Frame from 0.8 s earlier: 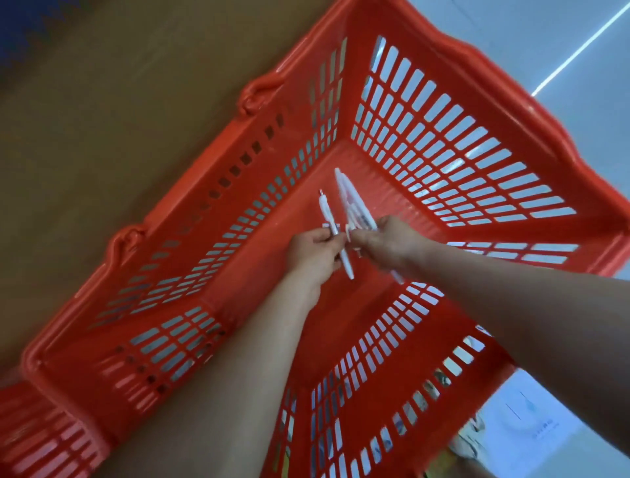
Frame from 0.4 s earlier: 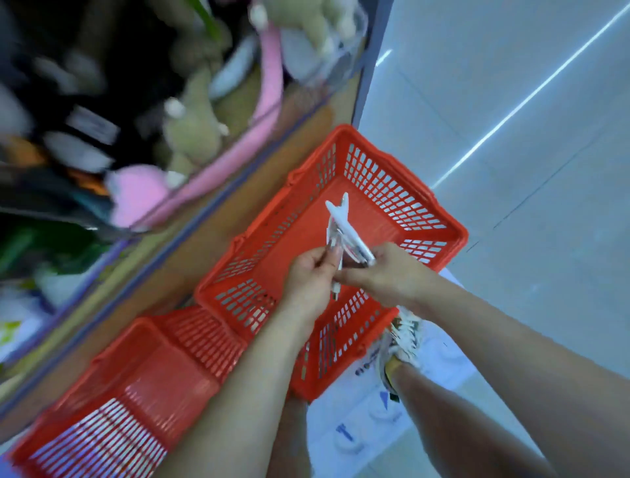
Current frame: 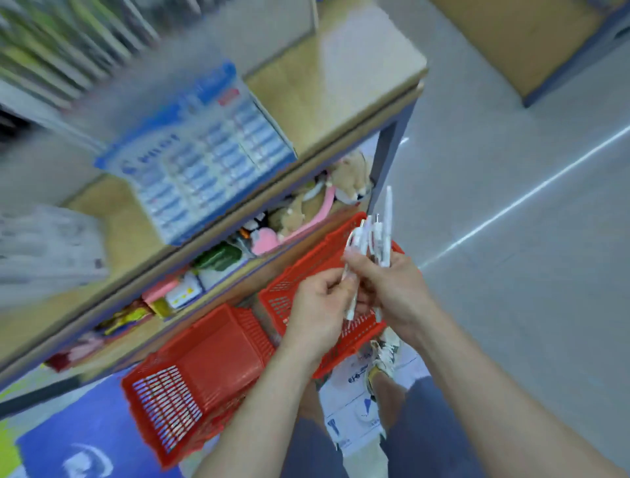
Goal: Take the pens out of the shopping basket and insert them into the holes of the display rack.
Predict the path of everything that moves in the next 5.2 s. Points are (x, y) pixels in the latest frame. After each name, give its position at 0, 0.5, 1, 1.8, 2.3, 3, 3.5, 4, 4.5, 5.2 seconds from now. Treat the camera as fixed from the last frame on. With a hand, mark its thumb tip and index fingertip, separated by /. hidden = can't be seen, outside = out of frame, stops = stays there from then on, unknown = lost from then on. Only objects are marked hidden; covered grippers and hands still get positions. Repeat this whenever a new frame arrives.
white retractable pen: (358, 271) (51, 235) hidden outside outside outside hidden hidden hidden hidden
white retractable pen: hidden hidden outside (17, 230) outside outside outside outside outside outside
white retractable pen: (387, 237) (119, 0) outside outside outside outside outside (27, 190) (14, 191) outside
left hand: (355, 270)/(369, 288) (0, 139)/(42, 107) unknown
right hand: (342, 252)/(350, 265) (59, 115)/(119, 234) outside outside outside outside outside outside/(4, 197) outside outside

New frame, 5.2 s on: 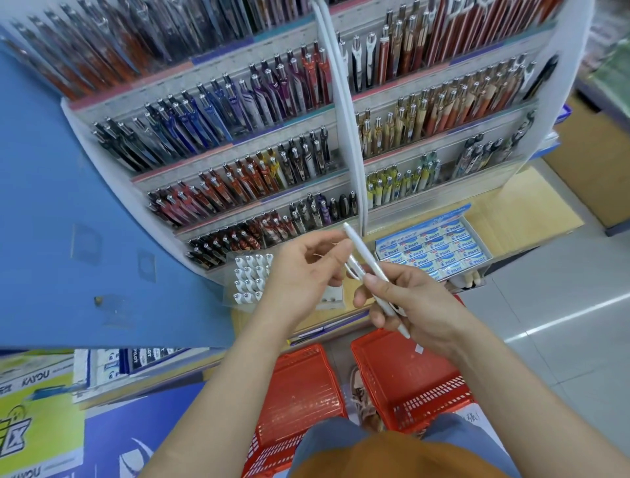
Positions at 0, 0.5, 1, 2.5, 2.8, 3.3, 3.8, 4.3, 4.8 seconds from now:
white retractable pen: (370, 286) (345, 276) (295, 275) hidden hidden (310, 291) stops
white retractable pen: (371, 264) (371, 261) (367, 271) (369, 270) (357, 267) (304, 281) (320, 286) (324, 290) (331, 279)
left hand: (349, 247)/(353, 240) (304, 257)/(307, 253) (296, 267)/(295, 266) (339, 278)/(354, 286) (318, 280)/(313, 271) (287, 271)/(291, 262) (321, 288)/(319, 291) (332, 293)/(328, 284) (238, 282)/(227, 270)
right hand: (363, 279)/(349, 279) (364, 270)/(354, 286) (369, 276)/(351, 277) (360, 273)/(363, 270) (376, 261)/(372, 259) (353, 287)/(351, 281) (345, 290)/(342, 289) (338, 294)/(340, 291) (343, 282)/(341, 276)

